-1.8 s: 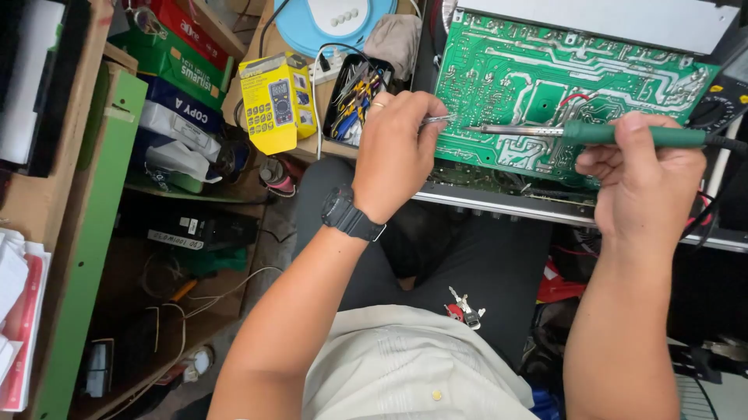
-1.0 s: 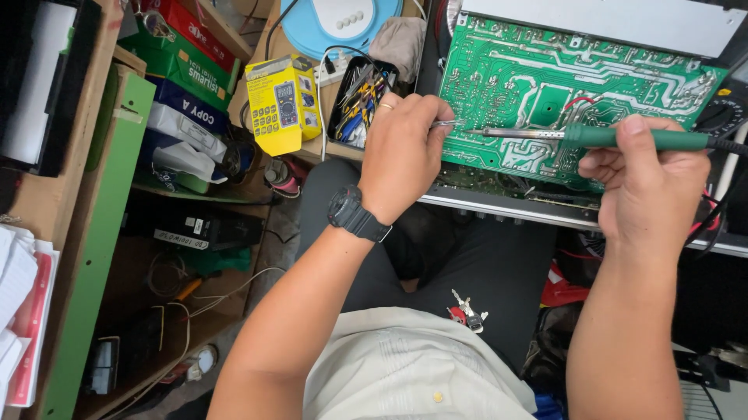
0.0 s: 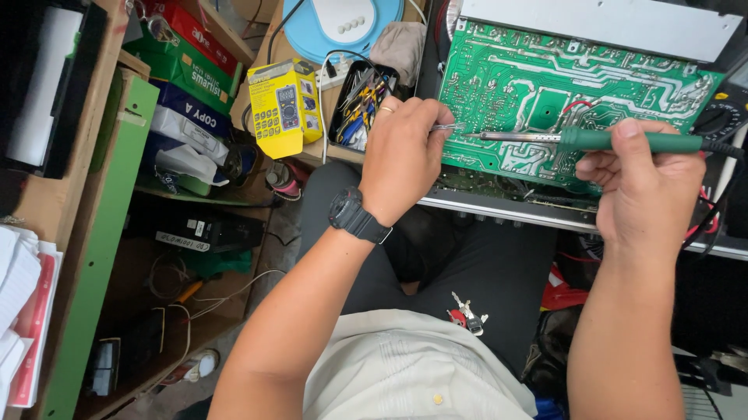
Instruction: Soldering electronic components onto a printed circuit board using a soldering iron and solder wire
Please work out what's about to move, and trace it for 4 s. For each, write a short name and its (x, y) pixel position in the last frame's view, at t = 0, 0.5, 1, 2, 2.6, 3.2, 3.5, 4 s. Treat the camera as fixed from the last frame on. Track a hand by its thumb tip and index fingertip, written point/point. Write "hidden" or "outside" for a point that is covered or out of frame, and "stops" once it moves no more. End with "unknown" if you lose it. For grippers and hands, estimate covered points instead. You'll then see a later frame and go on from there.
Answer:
green soldering iron: (583, 140) (584, 140) (587, 138) (581, 137) (581, 138) (588, 135) (598, 131) (600, 132)
bundle of solder wire: (439, 128) (427, 122) (431, 124) (436, 124) (437, 125) (419, 119) (414, 113) hidden
left hand: (441, 130)/(446, 127) (437, 123)/(437, 121) (441, 124)/(441, 123) (446, 124)/(443, 124) (445, 124)/(444, 126) (434, 117)/(432, 118) (421, 115)/(422, 113) (447, 163)/(476, 158)
right hand: (621, 122)/(614, 134) (624, 121)/(617, 133) (628, 121)/(620, 133) (622, 120)/(614, 128) (621, 119)/(613, 128) (627, 119)/(623, 130) (646, 117)/(635, 132) (649, 120)/(641, 130)

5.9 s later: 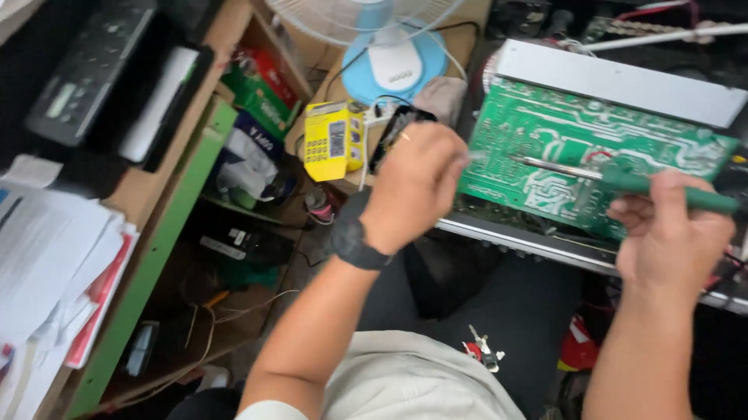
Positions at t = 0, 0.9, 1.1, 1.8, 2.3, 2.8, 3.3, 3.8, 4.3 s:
green soldering iron: (621, 181) (572, 181) (572, 182) (558, 181) stops
bundle of solder wire: (471, 157) (424, 168) (424, 170) (428, 174) (428, 174) (423, 170) (421, 169) (418, 166) (428, 174)
left hand: (456, 153)/(460, 154) (431, 169)/(430, 172) (432, 170)/(428, 176) (432, 176)/(427, 183) (431, 175)/(427, 181) (430, 171)/(427, 177) (428, 169)/(426, 173) (423, 168)/(424, 169) (437, 173)/(437, 175)
right hand: (664, 175)/(664, 185) (603, 169)/(603, 175) (604, 169)/(602, 177) (588, 167)/(589, 172) (586, 168)/(587, 172) (586, 168)/(586, 174) (586, 168)/(588, 173) (595, 163)/(590, 173) (592, 165)/(591, 172)

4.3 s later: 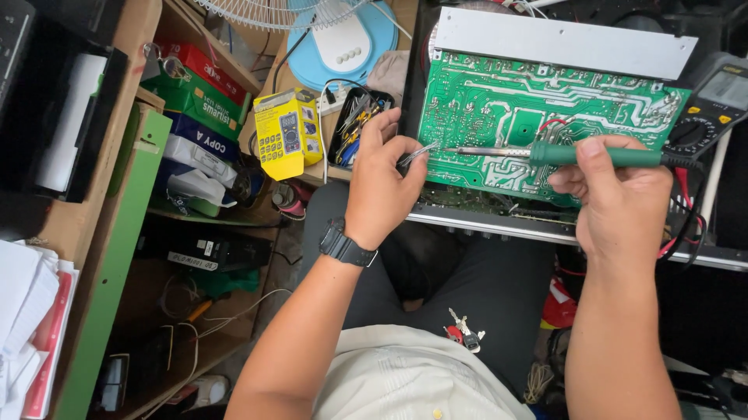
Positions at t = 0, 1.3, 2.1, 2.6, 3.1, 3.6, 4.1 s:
bundle of solder wire: (414, 156) (416, 154) (389, 138) (409, 151) stops
left hand: (423, 155)/(423, 157) (425, 154)/(423, 155) (395, 137)/(396, 133) (420, 151)/(419, 149) stops

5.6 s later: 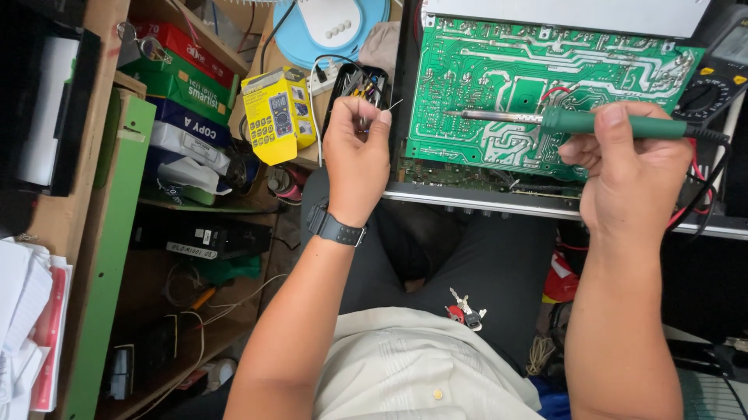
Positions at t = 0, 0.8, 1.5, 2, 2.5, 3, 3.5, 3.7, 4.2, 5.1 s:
green soldering iron: (566, 121) (569, 122) (592, 119) (579, 119) (564, 124) (559, 124) (559, 122) stops
bundle of solder wire: (372, 120) (362, 118) (365, 113) (387, 112) (393, 130) (399, 131) (399, 128) (401, 127) (403, 126) (398, 123)
left hand: (382, 114)/(374, 119) (370, 112)/(375, 100) (372, 110)/(373, 107) (388, 113)/(391, 109) (406, 129)/(405, 131) (410, 129)/(409, 131) (411, 123)/(409, 122) stops
right hand: (609, 104)/(599, 116) (612, 108)/(603, 117) (660, 101)/(628, 115) (633, 101)/(617, 119) (610, 105)/(604, 119) (601, 106)/(596, 119) (601, 107)/(595, 116) (596, 106)/(592, 114) stops

